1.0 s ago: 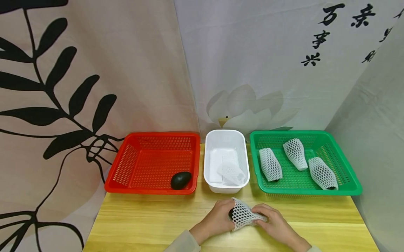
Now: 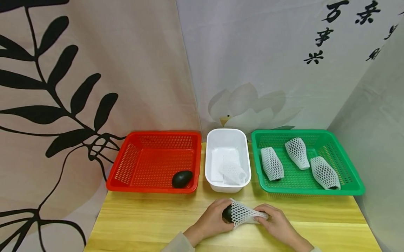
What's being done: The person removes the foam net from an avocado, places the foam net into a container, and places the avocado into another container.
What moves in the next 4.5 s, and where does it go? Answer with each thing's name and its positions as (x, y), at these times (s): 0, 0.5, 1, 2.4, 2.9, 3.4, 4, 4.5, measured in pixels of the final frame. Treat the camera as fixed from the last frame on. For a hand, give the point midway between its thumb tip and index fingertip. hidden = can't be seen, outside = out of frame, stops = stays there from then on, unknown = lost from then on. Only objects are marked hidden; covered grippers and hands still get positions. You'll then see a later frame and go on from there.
dark green avocado: (231, 213) (226, 211) (222, 208) (200, 195) (183, 184) (171, 177) (164, 172) (163, 171)
white foam net sleeve: (246, 213) (248, 211) (251, 210) (258, 198) (257, 191) (257, 185) (252, 177) (246, 167)
left hand: (230, 213) (225, 212) (219, 210) (195, 196) (179, 185) (168, 178) (161, 172) (161, 172)
right hand: (250, 215) (253, 212) (256, 210) (267, 202) (266, 194) (265, 189) (260, 182) (252, 172)

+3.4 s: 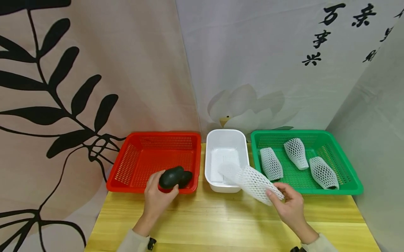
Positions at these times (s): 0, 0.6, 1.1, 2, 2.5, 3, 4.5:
dark green avocado: (171, 177) (164, 172) (163, 172) (162, 172) (162, 173) (163, 175) (167, 174)
white foam net sleeve: (257, 185) (252, 177) (245, 168) (232, 149) (228, 146) (226, 147) (221, 161)
left hand: (168, 178) (161, 172) (161, 172) (160, 174) (160, 175) (160, 175) (160, 179)
right hand: (265, 189) (259, 182) (252, 172) (236, 156) (232, 152) (229, 153) (255, 151)

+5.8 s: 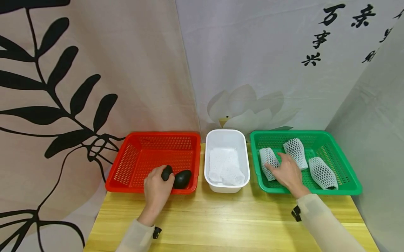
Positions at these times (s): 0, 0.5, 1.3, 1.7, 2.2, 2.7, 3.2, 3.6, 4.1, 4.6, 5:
dark green avocado: (269, 165) (269, 164) (268, 162) (272, 159) (269, 160) (267, 169) (262, 182) (256, 194) (249, 204) (243, 210) (240, 211)
white foam net sleeve: (268, 163) (268, 161) (268, 159) (271, 155) (266, 157) (264, 165) (258, 179) (252, 191) (244, 202) (239, 208) (235, 210)
left hand: (167, 170) (174, 169) (185, 174) (190, 175) (195, 179) (200, 184) (206, 190) (210, 196) (214, 203) (215, 207) (217, 210)
right hand: (268, 158) (267, 160) (268, 163) (270, 160) (267, 161) (263, 169) (255, 182) (251, 192) (244, 203) (239, 209) (236, 210)

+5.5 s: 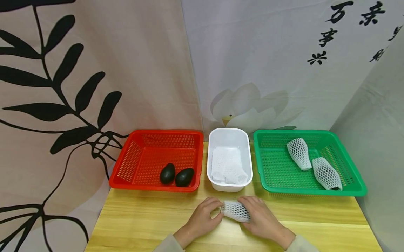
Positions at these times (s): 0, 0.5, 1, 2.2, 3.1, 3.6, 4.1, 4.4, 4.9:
dark green avocado: (240, 211) (246, 210) (246, 210) (239, 213) (235, 215) (233, 214) (230, 216) (225, 216) (222, 215)
left hand: (220, 209) (221, 208) (223, 205) (224, 215) (227, 216) (226, 218) (227, 219) (223, 215) (222, 214)
right hand: (236, 211) (244, 210) (247, 209) (243, 213) (244, 214) stops

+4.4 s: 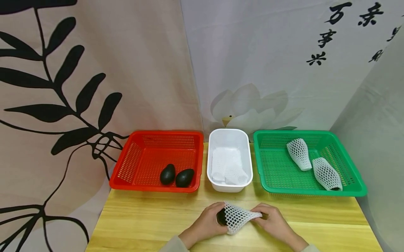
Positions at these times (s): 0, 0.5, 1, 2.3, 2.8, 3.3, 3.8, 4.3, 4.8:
dark green avocado: (225, 216) (222, 215) (220, 213) (204, 201) (193, 192) (180, 180) (166, 175) (158, 172) (152, 170)
white foam net sleeve: (241, 217) (241, 215) (243, 213) (244, 205) (244, 196) (246, 182) (246, 169) (242, 156) (239, 148)
left hand: (223, 215) (222, 215) (219, 213) (200, 202) (188, 193) (175, 181) (163, 176) (155, 172) (151, 170)
right hand: (246, 216) (247, 215) (250, 215) (255, 209) (256, 203) (256, 191) (254, 180) (250, 170) (246, 161)

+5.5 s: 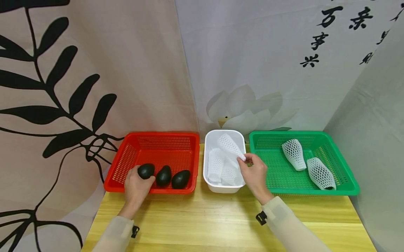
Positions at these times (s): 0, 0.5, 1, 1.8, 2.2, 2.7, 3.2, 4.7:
white foam net sleeve: (231, 147) (230, 149) (229, 152) (234, 157) stops
right hand: (237, 158) (234, 156) (229, 159) (243, 158) (261, 159) (282, 160) (297, 159) (313, 178)

